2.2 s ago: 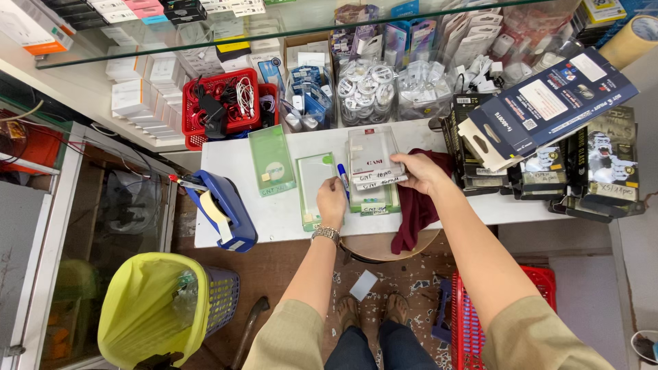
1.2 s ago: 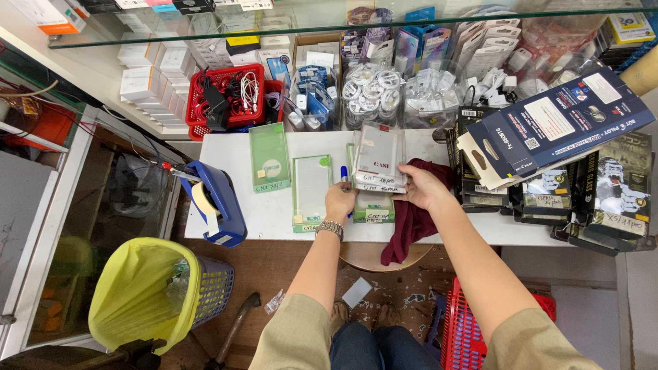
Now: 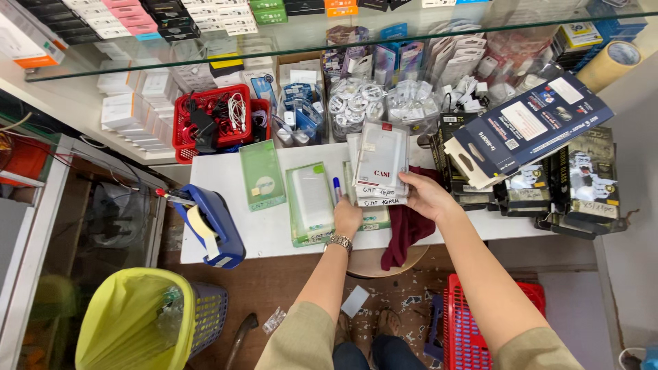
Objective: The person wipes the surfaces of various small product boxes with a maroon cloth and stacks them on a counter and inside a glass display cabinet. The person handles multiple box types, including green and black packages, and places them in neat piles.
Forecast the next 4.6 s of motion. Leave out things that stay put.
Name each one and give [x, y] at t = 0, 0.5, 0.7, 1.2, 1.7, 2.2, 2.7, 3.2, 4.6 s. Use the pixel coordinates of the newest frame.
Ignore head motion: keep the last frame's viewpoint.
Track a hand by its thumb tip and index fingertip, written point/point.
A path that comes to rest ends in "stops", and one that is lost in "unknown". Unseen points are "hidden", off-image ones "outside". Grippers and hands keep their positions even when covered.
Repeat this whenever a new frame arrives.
pale green labelled package: [374, 217] [386, 214] [370, 216] [284, 240] stops
clear box with red CASE lettering: [381, 158] [384, 158] [379, 154] [336, 162] [358, 141] [328, 181] [318, 224] hidden [334, 230]
clear white case box with black tag: [379, 201] [394, 194] [384, 194] [315, 215] [254, 192] [249, 185] [286, 183] [288, 190] [302, 195]
left hand: [355, 203]/[348, 196] [362, 206]/[352, 198] [354, 203]/[347, 197] [300, 198]/[290, 193] [279, 186]/[279, 177] [270, 183]/[274, 179] [303, 185]/[300, 181] [296, 186]/[305, 193] [304, 195]/[313, 203]
right hand: [402, 174]/[394, 177] [405, 173]/[395, 175] [401, 170]/[390, 173] [358, 178]/[348, 179] [379, 160]/[372, 151] [337, 194]/[339, 181] [343, 182]/[345, 179] [333, 188]/[336, 190] [330, 197]/[337, 204]

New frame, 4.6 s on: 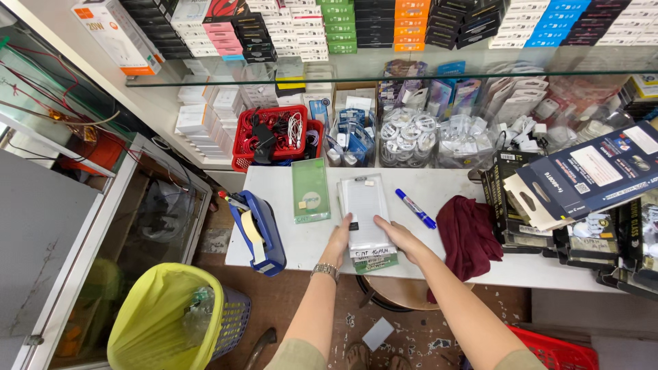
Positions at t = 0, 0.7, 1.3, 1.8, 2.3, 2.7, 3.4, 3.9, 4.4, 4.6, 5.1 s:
green package with round logo: [311, 190] [309, 183] [319, 192] [333, 176] [362, 214] [382, 240] outside outside hidden hidden hidden
green and white flat packages: [375, 267] [375, 267] [375, 267] [375, 267] [379, 271] [404, 318] outside outside hidden hidden hidden
pale green labelled package: [374, 261] [374, 261] [374, 261] [374, 261] [378, 267] [412, 323] outside hidden hidden hidden hidden
clear box with red CASE lettering: [373, 254] hidden hidden hidden [372, 254] [405, 321] outside outside outside outside hidden
left hand: [348, 215]/[354, 223] [322, 204]/[286, 200] [321, 202]/[293, 211] [326, 203]/[326, 201] [341, 212]/[344, 217] [351, 231]/[368, 235] outside outside unknown
right hand: [374, 220]/[378, 228] [395, 200]/[397, 198] [367, 190]/[367, 181] [368, 189]/[371, 174] [373, 214]/[391, 213] [394, 243]/[395, 238] outside outside unknown

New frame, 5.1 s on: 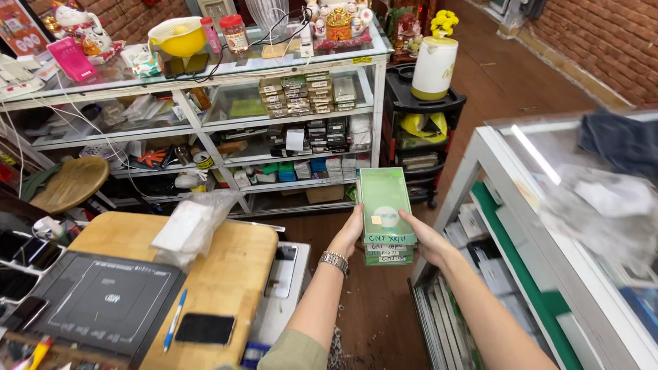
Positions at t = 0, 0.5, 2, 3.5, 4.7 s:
green package with round logo: [387, 205] [365, 118] [343, 86] [340, 90] [292, 105]
green and white flat packages: [389, 262] [365, 166] [347, 110] [343, 109] [295, 120]
pale green labelled package: [389, 255] [366, 159] [347, 105] [342, 102] [294, 113]
clear box with red CASE lettering: [389, 248] [366, 151] [347, 104] [342, 101] [293, 113]
stacks of tan labelled boxes: [298, 95] [298, 95] [298, 95] [298, 95] [246, 96]
left hand: [361, 204]/[372, 208] [345, 121]/[353, 132] [326, 106]/[335, 113] [305, 112]/[314, 118] [254, 108]/[259, 111]
right hand: [402, 213]/[394, 221] [376, 124]/[369, 136] [352, 78]/[352, 89] [360, 86]/[356, 95] [310, 101]/[308, 109]

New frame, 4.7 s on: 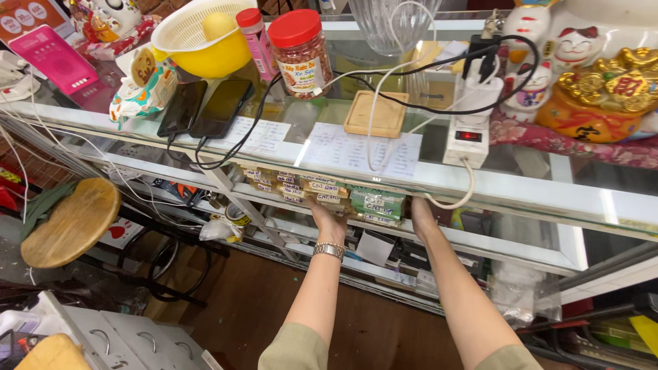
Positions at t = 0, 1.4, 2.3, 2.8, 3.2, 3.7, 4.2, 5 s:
green package with round logo: [377, 197] [357, 193] [357, 193] [357, 193] [357, 193] [357, 193] hidden hidden
green and white flat packages: [375, 220] [361, 215] [361, 215] [361, 215] [361, 215] [361, 215] hidden hidden
pale green labelled package: [376, 212] [360, 208] [360, 208] [360, 208] [360, 208] [360, 208] hidden hidden
stacks of tan labelled boxes: [294, 186] [286, 166] [286, 166] [286, 166] [286, 166] [286, 166] [286, 166] hidden
left hand: [306, 197]/[318, 188] [402, 361]/[403, 343] outside outside outside outside outside outside
right hand: [414, 186]/[407, 187] [422, 360]/[418, 335] outside outside outside outside outside outside

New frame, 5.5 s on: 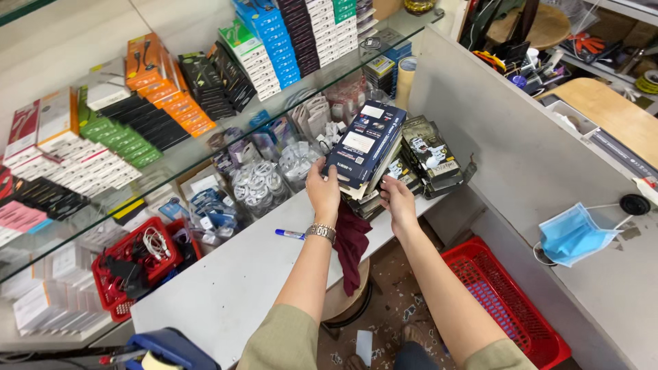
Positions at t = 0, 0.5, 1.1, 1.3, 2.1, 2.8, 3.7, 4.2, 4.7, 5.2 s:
navy blue flat boxes: [363, 144] [367, 138] [259, 204] [244, 246] [228, 278] stops
green and white box with shield logo: hidden hidden [357, 152] [357, 152] [357, 152] [370, 154] [370, 151] [372, 149] [325, 161] [262, 197]
left hand: [333, 167]/[324, 160] [341, 144]/[334, 147] [251, 209]/[246, 211] [234, 253]/[220, 257] [275, 219]/[267, 215] [333, 150]/[343, 157] [339, 142]/[350, 155] [345, 145]/[350, 153] [308, 157]/[316, 158] [252, 202]/[251, 198]
right hand: [388, 184]/[384, 178] [383, 146]/[390, 142] [280, 206]/[279, 191] [260, 246]/[261, 229] [280, 209]/[284, 198] [382, 163]/[390, 164] [383, 158]/[383, 163] [390, 155]/[395, 144] [343, 148]/[342, 152] [307, 188]/[310, 187]

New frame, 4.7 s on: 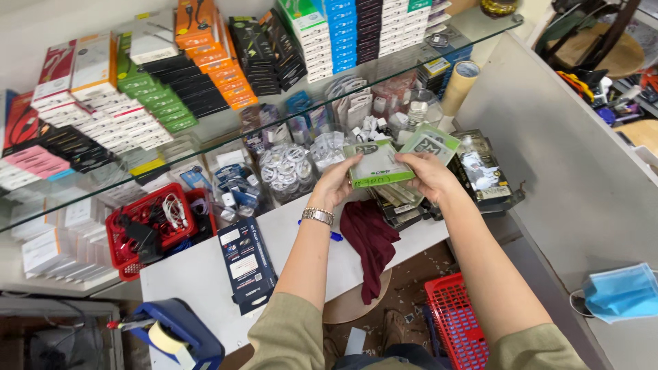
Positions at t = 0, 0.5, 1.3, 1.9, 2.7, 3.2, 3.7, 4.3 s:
maroon cloth: [370, 238] [365, 239] [320, 204] [325, 196] [307, 194] [301, 178] [328, 253] [336, 236]
green and white box with shield logo: [377, 164] [298, 187] [290, 194] [302, 201] [295, 195] [325, 219] [321, 203] [312, 190]
left hand: [357, 156]/[363, 157] [285, 191]/[283, 185] [303, 201]/[289, 193] [305, 199]/[309, 194] [296, 199]/[290, 184] [307, 199]/[304, 178] [318, 190]/[289, 182] [319, 179]/[290, 161]
right hand: [400, 154]/[395, 157] [344, 186]/[345, 184] [317, 203]/[333, 192] [325, 191]/[340, 178] [314, 209]/[326, 181] [307, 190]/[309, 163] [347, 169]/[328, 172] [339, 172]/[315, 179]

